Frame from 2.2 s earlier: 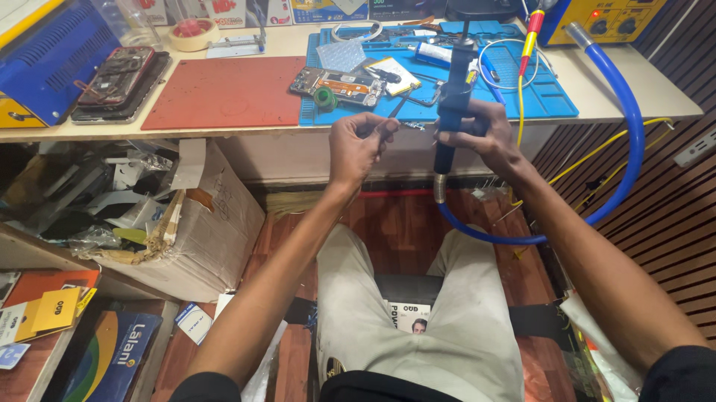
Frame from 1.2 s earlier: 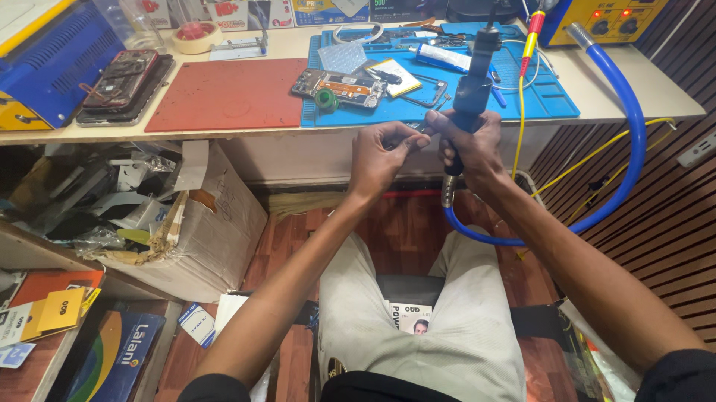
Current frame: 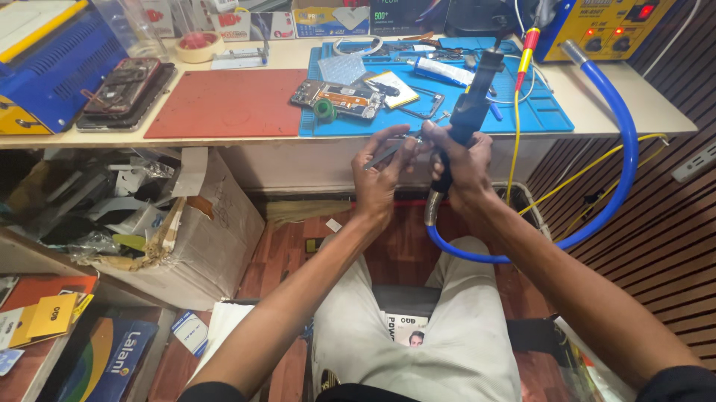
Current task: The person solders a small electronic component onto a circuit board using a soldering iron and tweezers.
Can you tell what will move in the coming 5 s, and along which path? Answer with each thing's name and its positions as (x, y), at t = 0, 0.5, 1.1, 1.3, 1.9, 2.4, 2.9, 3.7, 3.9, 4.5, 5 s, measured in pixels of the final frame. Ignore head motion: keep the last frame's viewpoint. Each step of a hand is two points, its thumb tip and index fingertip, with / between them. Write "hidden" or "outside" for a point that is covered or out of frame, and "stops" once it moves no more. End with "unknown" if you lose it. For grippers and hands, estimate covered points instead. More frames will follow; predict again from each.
black hot air gun with blue hose: (467, 117) (458, 121) (454, 125) (452, 122) (438, 137) (416, 193) (471, 117) (462, 125) (460, 126) (468, 139) (425, 197)
metal tweezers: (392, 146) (393, 147) (377, 138) (370, 140) (369, 139) (364, 137) (377, 138) (382, 138) (381, 137) (369, 137) (368, 135)
tiny silver electronic component: hidden (437, 119) (416, 112) (409, 113) (406, 114) (402, 114) (416, 113) (419, 113) (419, 112) (407, 115) (406, 112)
left hand: (411, 144)/(408, 130) (407, 139)/(407, 137) (386, 130)/(383, 129) (380, 131)/(377, 129) (378, 131)/(375, 130) (374, 129)/(372, 129) (384, 132)/(381, 130) (387, 132)/(386, 131) (388, 133)/(386, 132) (376, 130)/(373, 130) (375, 129)/(372, 128)
right hand: (429, 125)/(433, 136) (422, 131)/(423, 143) (421, 137)/(424, 144) (426, 136)/(426, 136) (420, 175)/(421, 157) (416, 225)/(413, 217) (457, 140)/(449, 136) (431, 143)/(438, 128) (428, 142)/(434, 134) (433, 150)/(439, 147) (425, 223)/(409, 207)

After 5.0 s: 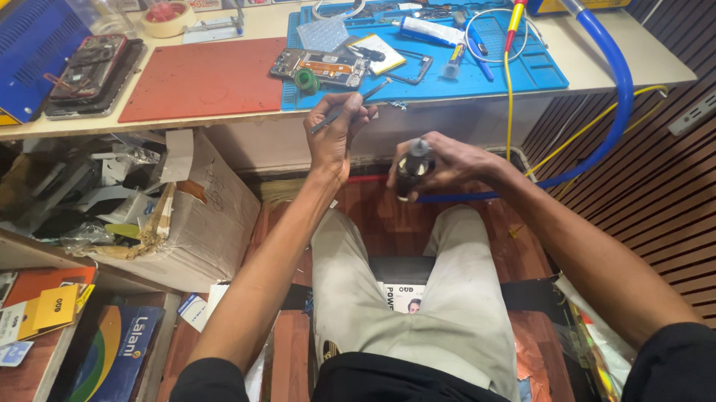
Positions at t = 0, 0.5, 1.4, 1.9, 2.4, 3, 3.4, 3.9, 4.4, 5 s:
black hot air gun with blue hose: (413, 168) (406, 157) (398, 154) stops
metal tweezers: (350, 106) (351, 109) (352, 115) (354, 120) (362, 129) (364, 134) (364, 134) (365, 134) (364, 135) (337, 124)
tiny silver electronic component: (388, 79) (390, 85) (393, 96) (395, 101) (397, 102) stops
left hand: (357, 99)/(355, 98) (358, 102)/(356, 101) (360, 107)/(358, 108) (363, 113)/(360, 115) (371, 116)/(368, 121) (375, 122)/(359, 115) (373, 123)/(355, 120) (376, 123)/(359, 122) (375, 123)/(359, 119) (345, 108)/(346, 112)
right hand: (414, 194)/(397, 179) (403, 190)/(396, 176) (394, 180)/(391, 160) (394, 179)/(391, 161) (392, 179)/(392, 164) (393, 179)/(391, 160) (392, 179)/(391, 162) (393, 179)/(391, 159) (392, 179)/(391, 158) (392, 184)/(390, 165)

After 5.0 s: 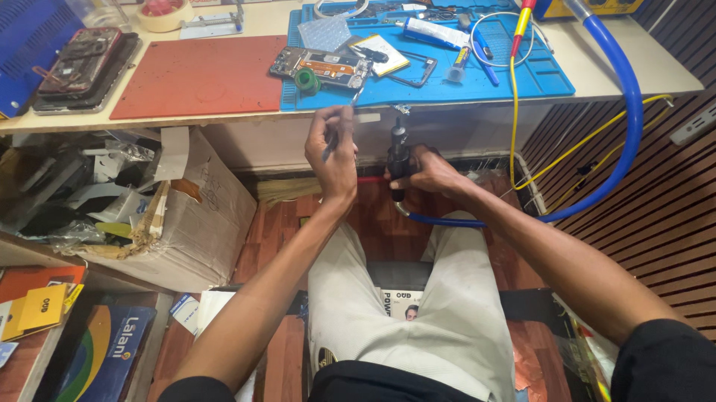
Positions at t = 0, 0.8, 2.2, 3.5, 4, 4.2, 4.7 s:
black hot air gun with blue hose: (398, 159) (404, 142) (380, 143) (391, 162) stops
metal tweezers: (340, 126) (384, 122) (473, 73) (456, 95) (437, 117) stops
left hand: (348, 109)/(350, 113) (424, 161)/(398, 130) (413, 153)/(401, 158) (411, 183)/(394, 185) stops
right hand: (394, 187)/(392, 168) (407, 177)/(399, 157) (467, 72)/(492, 32) (435, 100)/(441, 85) (421, 123)/(423, 119) stops

